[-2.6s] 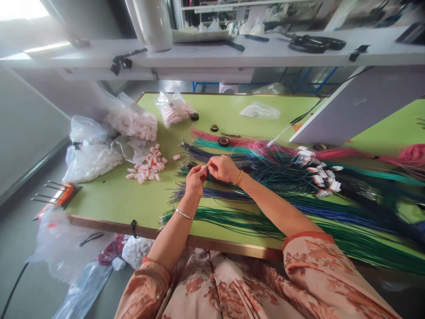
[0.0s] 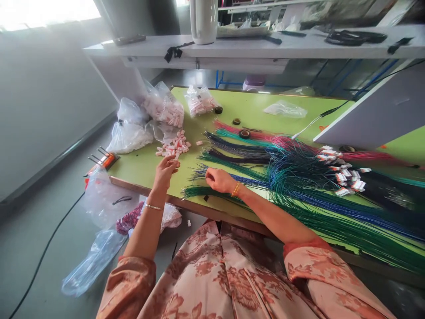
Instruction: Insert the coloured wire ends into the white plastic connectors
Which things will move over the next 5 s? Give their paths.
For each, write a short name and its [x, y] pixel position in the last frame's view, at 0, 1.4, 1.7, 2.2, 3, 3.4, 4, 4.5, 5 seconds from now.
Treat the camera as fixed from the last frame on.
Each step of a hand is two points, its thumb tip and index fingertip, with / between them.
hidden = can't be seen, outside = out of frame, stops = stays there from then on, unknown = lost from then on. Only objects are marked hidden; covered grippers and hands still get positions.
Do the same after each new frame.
white plastic connector: [176, 158] [200, 174] [204, 174] [202, 175] [197, 176] [197, 178] [205, 174] [209, 173] [210, 175]
blue wire: hidden hidden hidden hidden hidden [222, 168] [212, 175] [214, 175] [214, 177]
left hand: [180, 160]/[178, 158] [202, 175]/[201, 171] [206, 174]/[203, 172] [205, 176]/[202, 174] [199, 177]/[197, 174] [199, 178]/[197, 175] [206, 173]/[205, 171] [210, 174]/[208, 171] [214, 174]/[210, 174]
right hand: [208, 180]/[206, 180] [208, 180]/[209, 182] [208, 180]/[210, 182] [208, 181]/[209, 184] [225, 172]/[225, 173] [224, 169]/[223, 170] [213, 177]/[214, 177] [216, 179]/[216, 180] [215, 180]/[216, 182]

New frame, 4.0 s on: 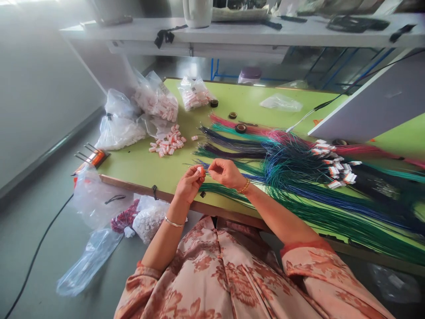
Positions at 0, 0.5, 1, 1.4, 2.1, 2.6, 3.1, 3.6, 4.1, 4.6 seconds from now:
white plastic connector: [201, 170] [205, 170] [207, 172] [207, 169] [207, 174] [204, 171] [204, 171] [205, 169] [208, 167] [210, 167]
left hand: [202, 170]/[200, 167] [206, 170]/[204, 167] [210, 171]/[206, 170] [210, 168]/[206, 168] [210, 172]/[206, 171] [206, 170]/[204, 169] [206, 171]/[203, 170] [207, 169]/[204, 167] [209, 168]/[207, 165] [211, 168]/[209, 165]
right hand: [209, 173]/[210, 173] [212, 176]/[212, 176] [212, 176]/[213, 178] [214, 175]/[213, 176] [213, 176]/[213, 178] [221, 157]/[221, 159] [215, 154]/[214, 155] [204, 151]/[206, 154] [216, 172]/[218, 173] [218, 173]/[219, 175]

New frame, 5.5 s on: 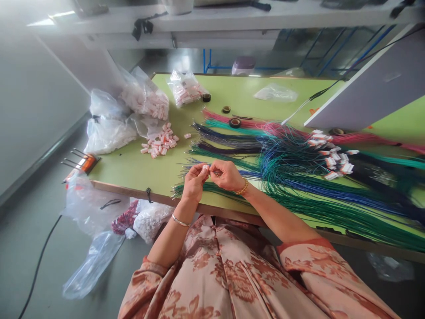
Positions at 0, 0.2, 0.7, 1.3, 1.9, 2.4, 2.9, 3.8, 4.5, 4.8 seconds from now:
right hand: [211, 173]/[213, 176] [211, 172]/[212, 175] [211, 173]/[212, 176] [219, 149]/[218, 150] [210, 144]/[209, 145] [209, 164]/[210, 164] [213, 166]/[214, 167] stops

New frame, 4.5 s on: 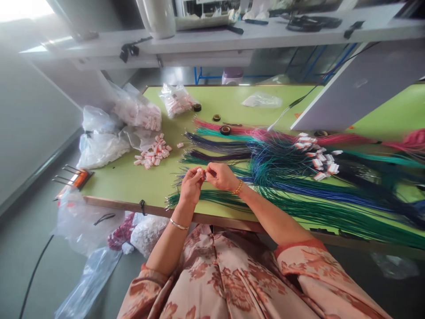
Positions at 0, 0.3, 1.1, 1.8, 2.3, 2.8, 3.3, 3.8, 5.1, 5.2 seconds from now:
white plastic connector: [201, 172] [200, 171] [199, 167] [199, 167] [197, 165] [199, 166] [201, 167] [203, 165] [201, 161] [201, 161]
left hand: [202, 170]/[200, 170] [202, 171]/[199, 170] [201, 165]/[199, 165] [200, 166]/[198, 165] [199, 165]/[197, 164] [200, 165]/[199, 164] [204, 166]/[200, 166] [206, 163]/[202, 164] [202, 160]/[201, 160] [202, 160]/[202, 160]
right hand: [207, 175]/[209, 177] [206, 175]/[208, 177] [208, 150]/[207, 152] [194, 146]/[194, 148] [203, 166]/[204, 166] [205, 168]/[206, 168] [205, 170]/[206, 171] [207, 168]/[209, 170] [210, 138]/[209, 138] [204, 136]/[205, 136]

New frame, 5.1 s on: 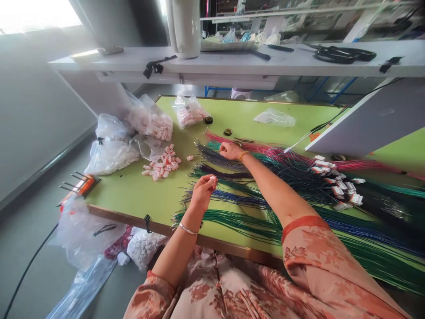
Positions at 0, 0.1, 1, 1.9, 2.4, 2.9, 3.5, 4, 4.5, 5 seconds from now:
right hand: [221, 152]/[220, 152] [216, 150]/[216, 150] [216, 170]/[213, 174] [220, 180]/[219, 184] [220, 181]/[220, 187] [220, 179]/[221, 185] [228, 148]/[227, 150] [233, 144]/[235, 147] [235, 144]/[235, 144] [220, 150]/[221, 151]

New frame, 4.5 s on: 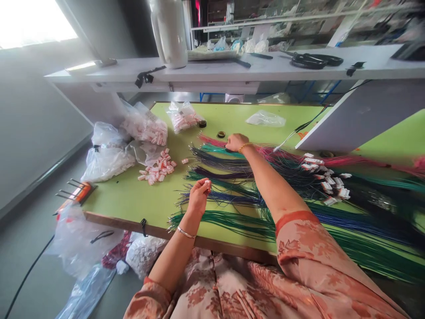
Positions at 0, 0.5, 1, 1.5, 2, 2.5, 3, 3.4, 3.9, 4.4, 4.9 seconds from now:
white plastic connector: [208, 183] [210, 176] [212, 171] stops
teal wire: hidden [212, 148] [218, 170] [220, 175] [240, 163] [233, 165] [232, 163] [231, 164] [231, 166] hidden hidden
red wire: hidden hidden hidden hidden hidden hidden hidden [231, 130] [201, 135] [213, 165] [219, 172]
left hand: [210, 181]/[208, 180] [212, 175]/[208, 174] [215, 170]/[211, 168] [218, 172]/[214, 171] [218, 171]/[214, 170] [214, 170]/[212, 170] [214, 169]/[212, 169] [213, 169]/[211, 170] [214, 171]/[211, 171] stops
right hand: [228, 146]/[228, 146] [212, 153]/[213, 154] [220, 172]/[221, 172] [219, 173]/[221, 174] [218, 173]/[219, 175] [228, 136]/[227, 137] [225, 141]/[224, 141] [230, 130]/[233, 132] [202, 137]/[203, 138] [213, 165]/[214, 167] [220, 174]/[221, 174]

